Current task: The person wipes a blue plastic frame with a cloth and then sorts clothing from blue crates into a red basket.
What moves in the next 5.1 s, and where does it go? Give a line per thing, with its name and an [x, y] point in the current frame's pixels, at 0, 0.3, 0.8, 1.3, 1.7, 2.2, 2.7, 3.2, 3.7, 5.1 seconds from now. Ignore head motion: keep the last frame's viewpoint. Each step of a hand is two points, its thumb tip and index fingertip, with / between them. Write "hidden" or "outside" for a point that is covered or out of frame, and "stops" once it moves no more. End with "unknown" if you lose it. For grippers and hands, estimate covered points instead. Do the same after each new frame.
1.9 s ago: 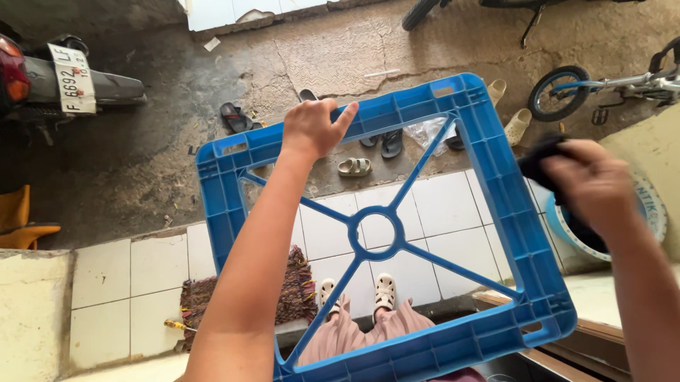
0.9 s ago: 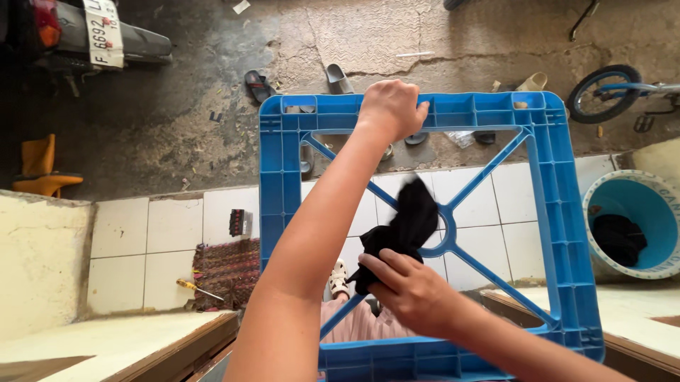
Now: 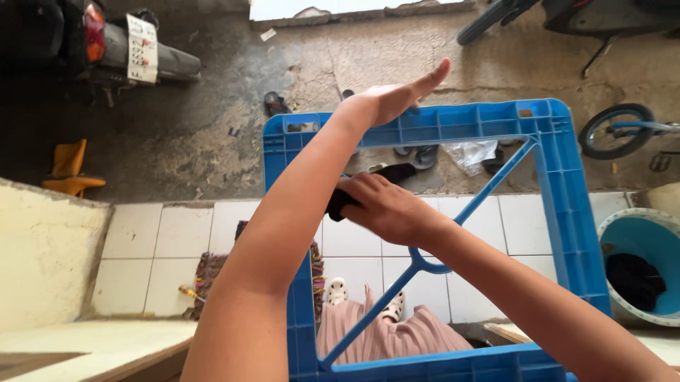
blue plastic frame with X-shaped spokes: [436, 244] [444, 248] [448, 273] [411, 319] outside outside outside outside outside outside
black cloth: [361, 189] [474, 107] [501, 148] outside [586, 352] outside outside outside outside outside
left hand: [447, 72]/[433, 76] [449, 70]/[433, 97] [511, 128]/[465, 151] [510, 195]/[477, 198] [648, 360]/[590, 330] outside outside outside outside outside
right hand: [353, 215]/[341, 199] [492, 119]/[485, 121] [512, 167]/[504, 158] outside [573, 362]/[581, 350] outside outside outside outside outside

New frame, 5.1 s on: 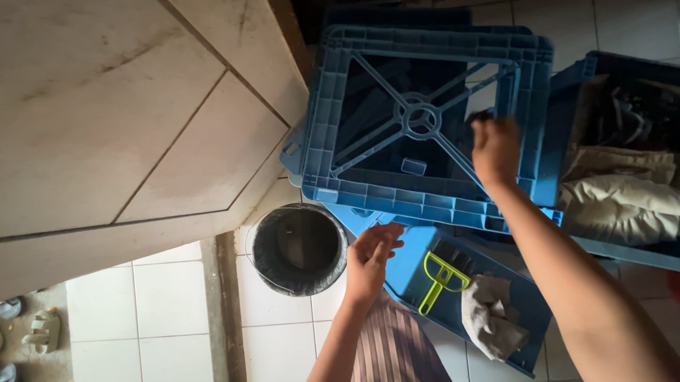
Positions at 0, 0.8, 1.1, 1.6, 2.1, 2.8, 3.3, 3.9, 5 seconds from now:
blue plastic frame with X-shaped spokes: [422, 120] [421, 122] [421, 122] [416, 126] [411, 128] [408, 126] [404, 130] [401, 123] [404, 121]
black cloth: [480, 120] [474, 290] [480, 227] [436, 184] [468, 174] [422, 182] [366, 186] [376, 163] hidden
left hand: [388, 235]/[397, 229] [409, 279]/[417, 273] [404, 243]/[405, 235] [408, 205]/[414, 206] [402, 208]/[409, 210] [397, 206]/[406, 210] [358, 201]/[360, 202] [350, 202]/[353, 202] [339, 199]/[344, 197]
right hand: [473, 127]/[479, 131] [478, 279]/[485, 269] [481, 216]/[487, 210] [429, 194]/[436, 186] [464, 179]/[469, 166] [428, 192]/[435, 182] [368, 188]/[371, 180] [376, 165]/[382, 156] [395, 184]/[394, 178]

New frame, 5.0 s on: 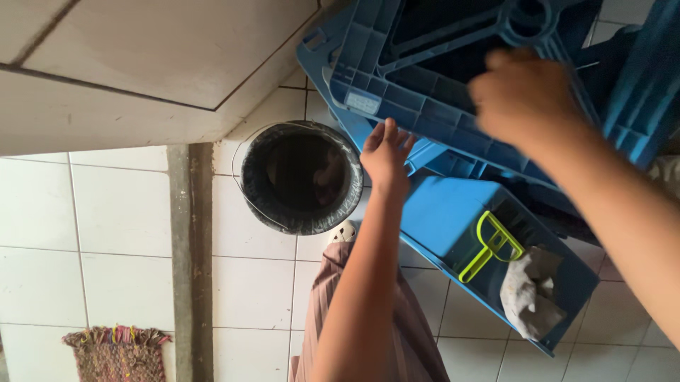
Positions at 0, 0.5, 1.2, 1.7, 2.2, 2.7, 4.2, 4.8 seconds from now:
blue plastic frame with X-shaped spokes: [528, 18] [523, 20] [523, 20] [518, 17] outside hidden hidden hidden
black cloth: hidden [548, 238] [504, 277] [504, 277] [504, 277] hidden hidden hidden
light grey rag: [531, 294] [531, 294] [531, 295] [536, 276] outside hidden hidden hidden
left hand: [389, 122]/[388, 122] [433, 188]/[430, 180] [491, 204]/[482, 174] [492, 163]/[510, 135] outside unknown
right hand: [493, 113]/[491, 104] [560, 236]/[561, 222] [580, 309]/[567, 313] [531, 286]/[547, 278] outside unknown

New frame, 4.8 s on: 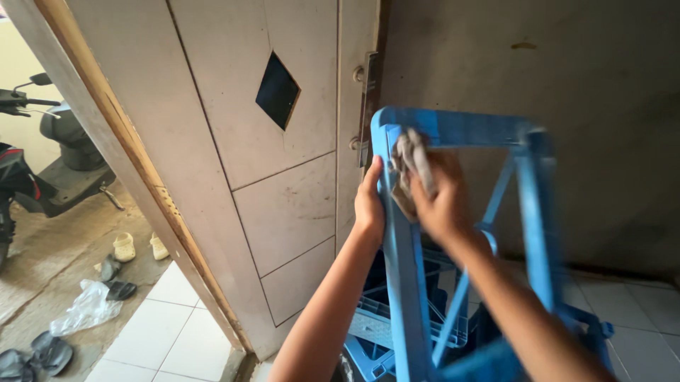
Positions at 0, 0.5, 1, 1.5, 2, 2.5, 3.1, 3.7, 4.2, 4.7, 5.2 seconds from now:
blue plastic frame with X-shaped spokes: [480, 242] [490, 306] [486, 298] [478, 291] [457, 305] [415, 297] [437, 299] [414, 294] [416, 229] [387, 283] [353, 293]
light grey rag: [410, 170] [450, 215] [500, 171] [496, 157] [455, 144] [453, 166] [453, 158] [425, 307] [477, 163] [392, 188] [422, 202]
left hand: [373, 160]/[397, 163] [396, 197]/[427, 209] [374, 189]/[415, 202] [341, 192]/[386, 199] [396, 164]/[365, 111] [395, 183]/[365, 163] [415, 179]/[381, 166] [385, 188]/[356, 175] [351, 168]/[320, 170] [355, 214]/[338, 133] [317, 227]/[304, 205]
right hand: [417, 169]/[421, 156] [460, 217]/[457, 212] [496, 146]/[505, 160] [494, 136]/[497, 142] [444, 132]/[454, 129] [446, 167]/[459, 153] [448, 175]/[457, 151] [412, 311]/[418, 297] [466, 174]/[484, 138] [388, 201]/[368, 159] [410, 204]/[421, 182]

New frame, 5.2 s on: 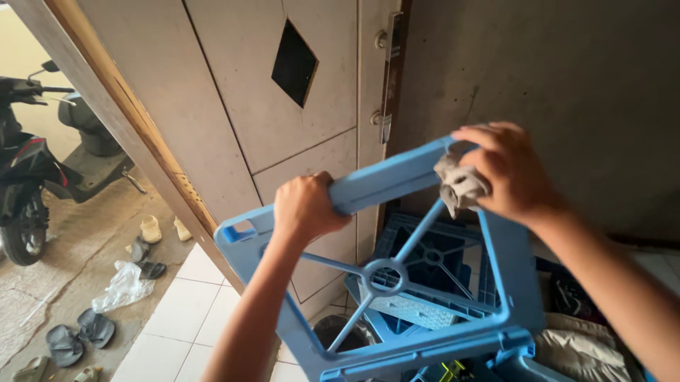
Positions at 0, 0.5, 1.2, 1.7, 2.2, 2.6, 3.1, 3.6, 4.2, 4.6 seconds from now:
blue plastic frame with X-shaped spokes: [384, 278] [380, 256] [427, 246] [422, 261] [420, 271] [422, 273] [424, 264] stops
light grey rag: [461, 183] [527, 285] [562, 353] [506, 350] [469, 310] [444, 300] [441, 292] stops
left hand: [345, 213]/[330, 189] [332, 212]/[311, 196] [383, 248]/[372, 254] [404, 283]/[401, 295] [413, 293]/[409, 308] [410, 303]/[409, 314] [434, 291]/[422, 295] outside/[603, 371] outside [588, 360]/[601, 360]
right hand: [448, 185]/[462, 161] [530, 272]/[554, 260] [586, 350]/[581, 344] [525, 347]/[523, 343] [474, 302]/[477, 301] [457, 295]/[455, 305] [493, 316]/[481, 320] [676, 379]/[600, 343] outside outside

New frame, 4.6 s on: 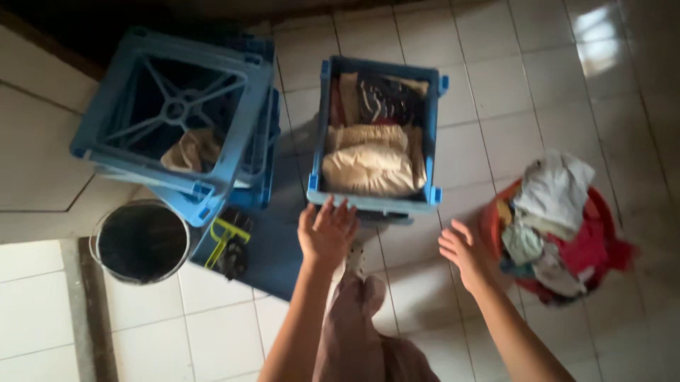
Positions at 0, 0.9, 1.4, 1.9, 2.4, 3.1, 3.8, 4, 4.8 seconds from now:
folded beige trousers: [372, 161] [370, 162] [392, 142] [594, 138] [615, 223] [601, 187] hidden hidden hidden
left hand: [311, 208]/[335, 196] [377, 180]/[379, 180] [395, 164]/[377, 153] [596, 161]/[601, 147] [598, 239]/[599, 236] [434, 171]/[432, 170] [361, 178]/[355, 177] [356, 174]/[349, 174] [349, 176]/[332, 171]
right hand: [449, 233]/[453, 222] [392, 173]/[411, 173] [401, 173]/[400, 164] [573, 198]/[580, 188] [567, 264]/[552, 270] [477, 175]/[469, 170] [386, 173]/[386, 179] [389, 172]/[396, 182] [388, 176]/[411, 169]

